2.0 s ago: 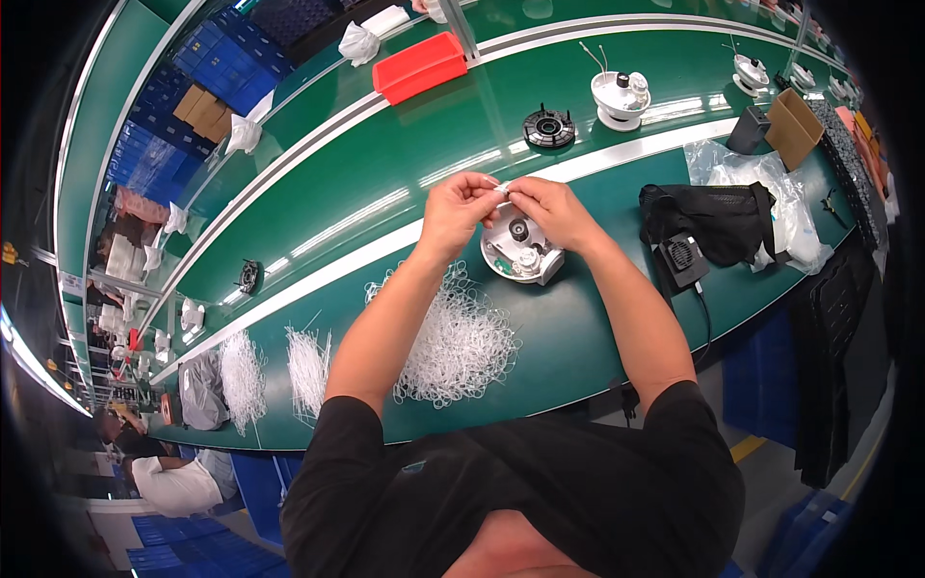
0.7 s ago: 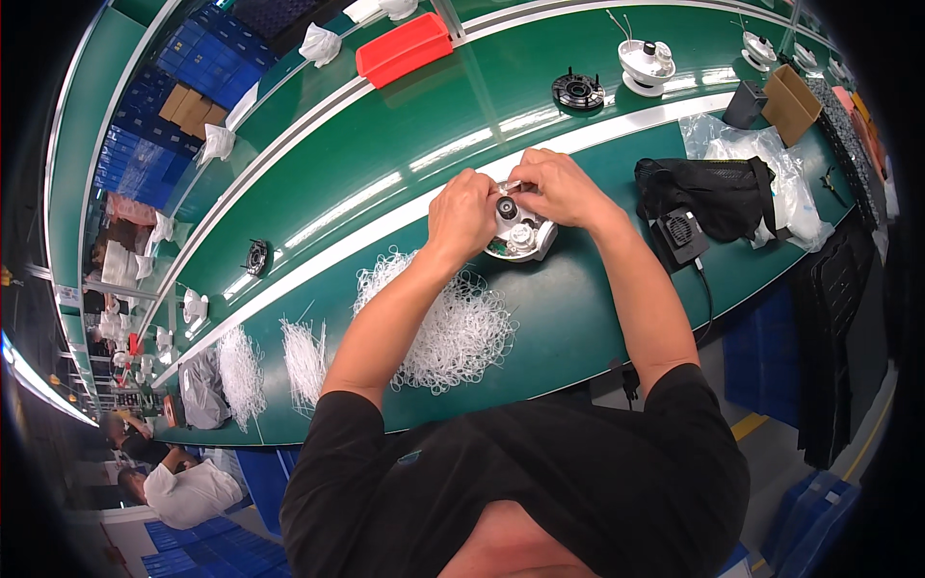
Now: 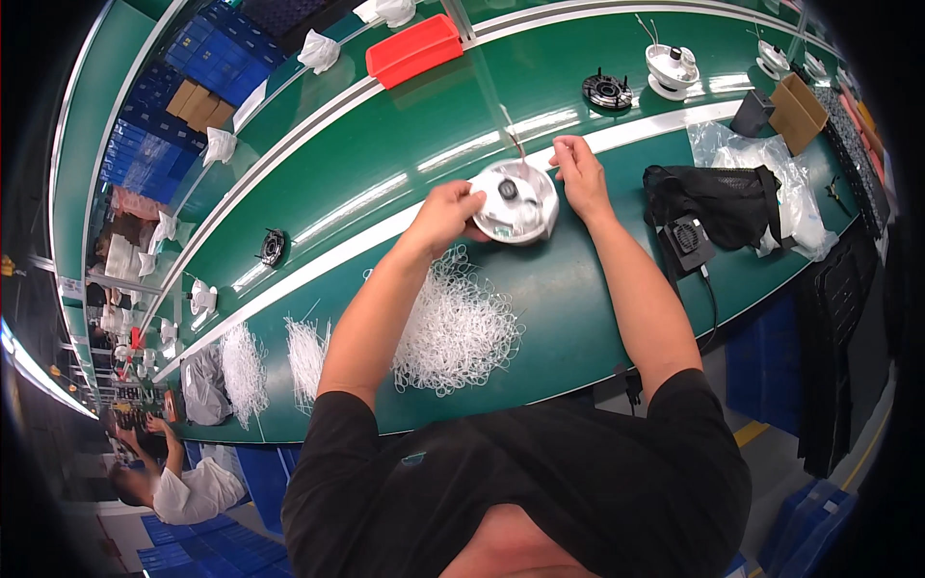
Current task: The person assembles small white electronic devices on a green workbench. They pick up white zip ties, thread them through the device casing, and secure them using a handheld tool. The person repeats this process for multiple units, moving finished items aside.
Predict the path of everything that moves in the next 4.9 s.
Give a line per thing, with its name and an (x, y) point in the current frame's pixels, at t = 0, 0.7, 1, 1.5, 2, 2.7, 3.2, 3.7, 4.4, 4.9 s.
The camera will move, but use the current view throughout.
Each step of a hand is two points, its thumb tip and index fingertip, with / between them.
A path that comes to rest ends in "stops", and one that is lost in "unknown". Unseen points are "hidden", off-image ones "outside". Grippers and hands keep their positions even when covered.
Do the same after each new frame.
white round device housing: (513, 202) (379, 183) stops
white zip tie: hidden hidden hidden (321, 300) (323, 298) (304, 296) (386, 330) (378, 333) (373, 328) (381, 329)
left hand: (483, 190)/(487, 198) (341, 198)/(340, 208) (295, 289)/(291, 290) (309, 313)/(306, 311) (310, 311)/(310, 310) (304, 306)/(303, 307) (377, 342)/(379, 340) (365, 329)/(368, 325) (368, 330)/(368, 322) (380, 336)/(380, 326)
right hand: (557, 146)/(557, 147) (563, 149)/(563, 139) (565, 148)/(564, 139) (564, 162)/(567, 157) (564, 165)/(569, 161) (494, 173)/(490, 156) (391, 331)/(387, 328) (384, 341)/(387, 337) (376, 331)/(374, 325) (379, 329)/(379, 321)

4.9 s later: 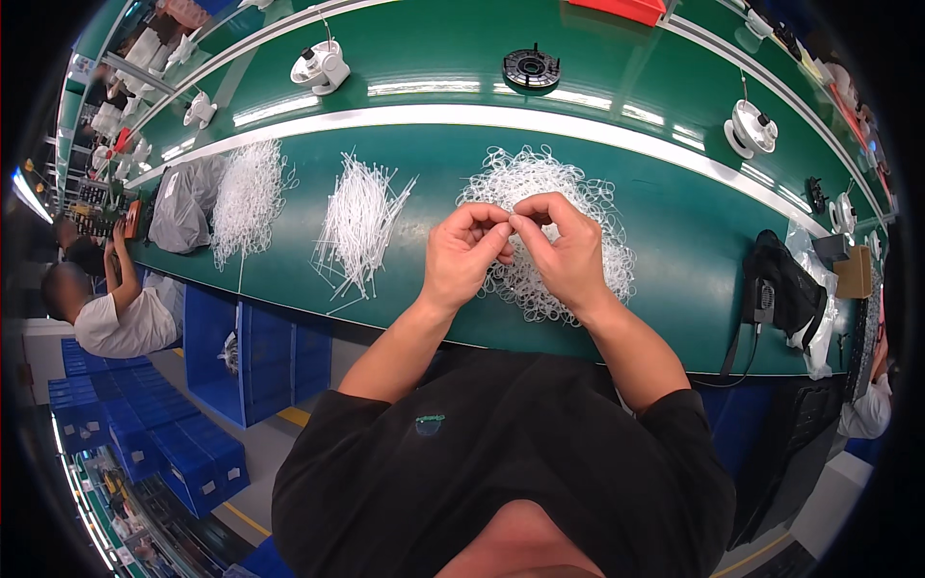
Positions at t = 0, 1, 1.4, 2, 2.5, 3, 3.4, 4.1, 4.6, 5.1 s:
white zip tie: hidden hidden hidden (470, 184) (498, 206) (492, 208) (501, 217) hidden hidden hidden
white zip tie: hidden hidden hidden hidden hidden hidden hidden hidden (383, 147) (495, 201)
left hand: (502, 226)/(504, 215) (430, 176)/(423, 175) (398, 166)/(391, 166) (436, 159)/(442, 164) (487, 210)/(487, 203) (479, 208)/(478, 201) (496, 226)/(499, 217) (396, 185)/(390, 184) (399, 148)/(396, 147) (477, 195)/(479, 188)
right hand: (518, 220)/(523, 210) (546, 222)/(557, 212) (554, 220)/(564, 213) (489, 223)/(497, 201) (508, 210)/(513, 198) (503, 218)/(505, 209) (507, 218)/(511, 207) (565, 215)/(568, 208) (544, 217)/(548, 206) (512, 211)/(511, 201)

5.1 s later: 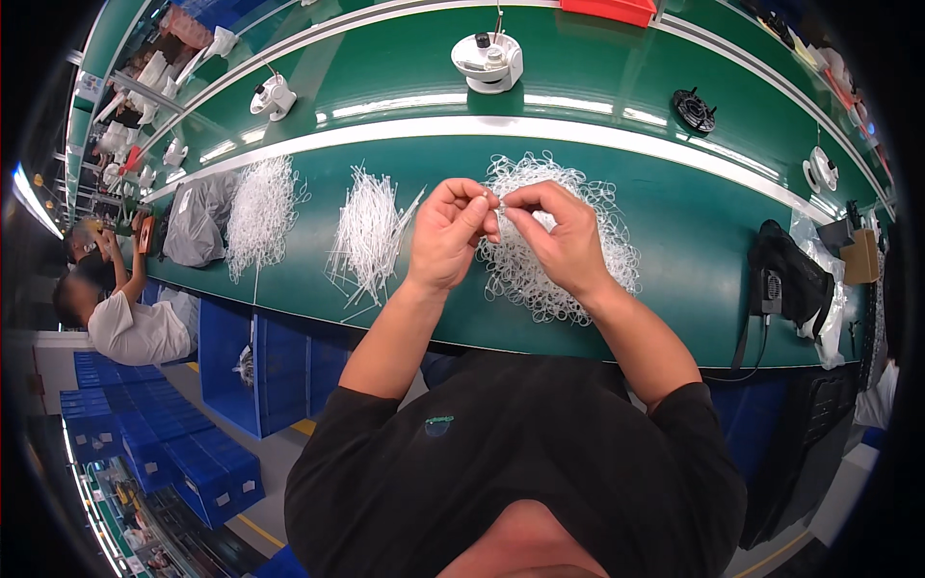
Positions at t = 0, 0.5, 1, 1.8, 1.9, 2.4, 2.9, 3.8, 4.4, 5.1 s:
white zip tie: hidden hidden hidden hidden hidden (411, 167) (504, 200) (508, 202) hidden hidden
left hand: (480, 199)/(481, 192) (488, 202)/(490, 197) (498, 213)/(500, 205) (396, 184)/(390, 184) (396, 183)/(391, 183) (400, 150)/(403, 156) (488, 193)/(490, 186) (500, 206)/(500, 197) (491, 203)/(488, 195) (397, 165)/(394, 165)
right hand: (513, 212)/(512, 203) (515, 212)/(515, 204) (513, 213)/(516, 204) (545, 212)/(547, 204) (542, 213)/(545, 205) (520, 219)/(524, 196) (521, 202)/(524, 194) (514, 206)/(517, 197) (519, 213)/(527, 205) (526, 218)/(532, 210)

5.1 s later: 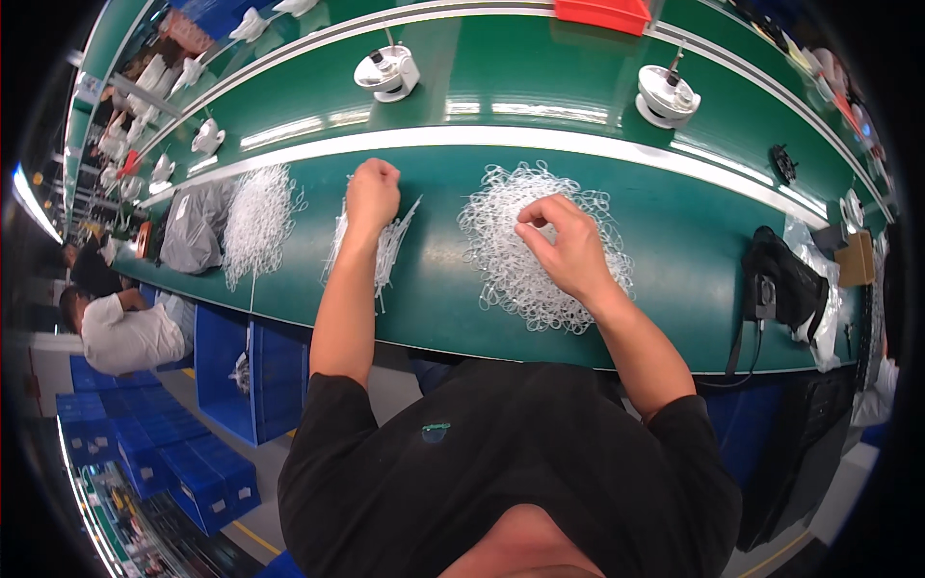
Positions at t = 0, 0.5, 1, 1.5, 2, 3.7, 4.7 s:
white round device housing: (668, 95) (668, 95) (668, 95) (668, 95) (668, 95) (739, 135) (707, 227)
white zip tie: (387, 172) (497, 201) (526, 200) (518, 201) (520, 207) (542, 185) (647, 195)
left hand: (394, 173)/(392, 174) (484, 187)/(484, 179) (514, 206)/(511, 199) (507, 199)/(505, 192) (516, 210)/(517, 206) (537, 185)/(545, 186) (653, 203)/(642, 189)
right hand: (522, 228)/(528, 220) (505, 222)/(512, 215) (536, 200)/(543, 186) (528, 210)/(529, 201) (527, 211)/(533, 202) (745, 150)/(748, 143) (686, 187)/(683, 192)

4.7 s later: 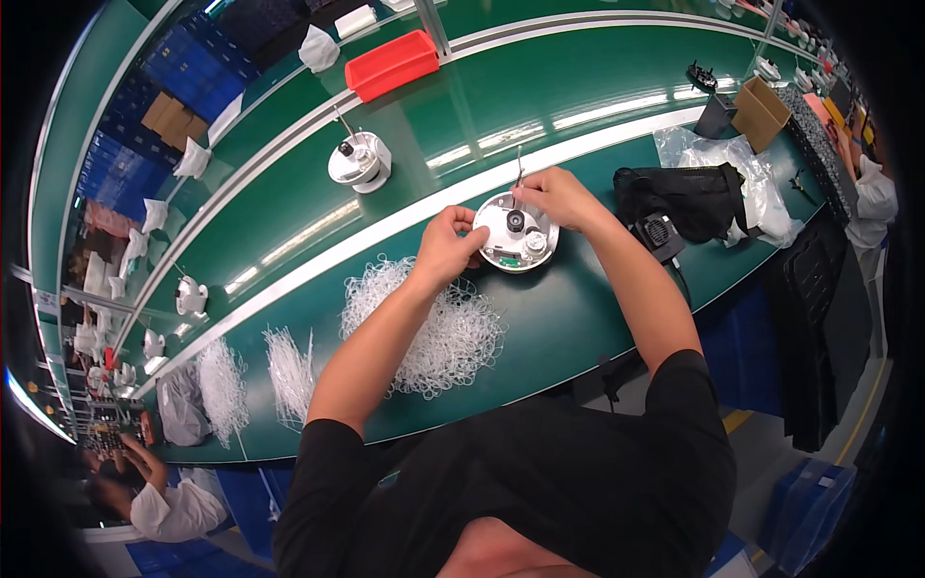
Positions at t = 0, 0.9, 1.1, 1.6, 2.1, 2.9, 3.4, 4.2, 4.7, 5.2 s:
white zip tie: (481, 225) (467, 173) (471, 175) (498, 192) (504, 204) (514, 182) (504, 193) (522, 187) (528, 184) (540, 189)
left hand: (487, 230)/(477, 222) (461, 181)/(461, 174) (470, 182)/(467, 171) (494, 197)/(491, 196) (499, 211)/(491, 208) (512, 193)/(502, 191) (498, 208)/(492, 206) (525, 211)/(514, 199) (517, 202)/(522, 195) (515, 211)/(517, 211)
right hand: (514, 193)/(520, 197) (498, 184)/(496, 190) (496, 187)/(493, 192) (502, 190)/(491, 173) (513, 165)/(508, 176) (517, 167)/(510, 171) (516, 183)/(517, 189) (524, 163)/(524, 172) stops

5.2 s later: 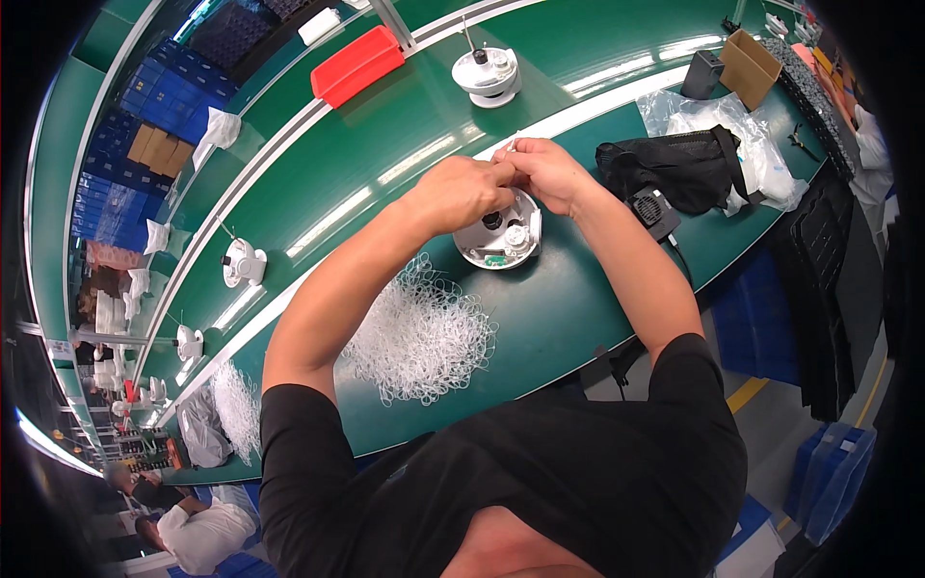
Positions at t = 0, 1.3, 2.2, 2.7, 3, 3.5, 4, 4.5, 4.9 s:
white round device housing: (499, 230) (500, 232) (389, 138) (364, 152) stops
white round device housing: (487, 75) (487, 75) (551, 48) (498, 129) (484, 221) (514, 254) stops
white zip tie: (516, 178) (487, 198) hidden hidden hidden hidden hidden hidden hidden
left hand: (492, 204)/(495, 204) (473, 207)/(468, 203) (391, 149)/(397, 152) (447, 169)/(461, 177) (465, 221)/(478, 217) (484, 245)/(500, 240) (455, 276)/(449, 265) (455, 323)/(446, 312) (432, 284)/(425, 281)
right hand: (497, 152)/(496, 162) (515, 205)/(516, 197) (564, 68)/(559, 62) (532, 157)/(527, 150) (508, 236)/(511, 215) (492, 195)/(488, 194) (498, 175)/(500, 191) (501, 193)/(490, 190) (495, 199)/(481, 195)

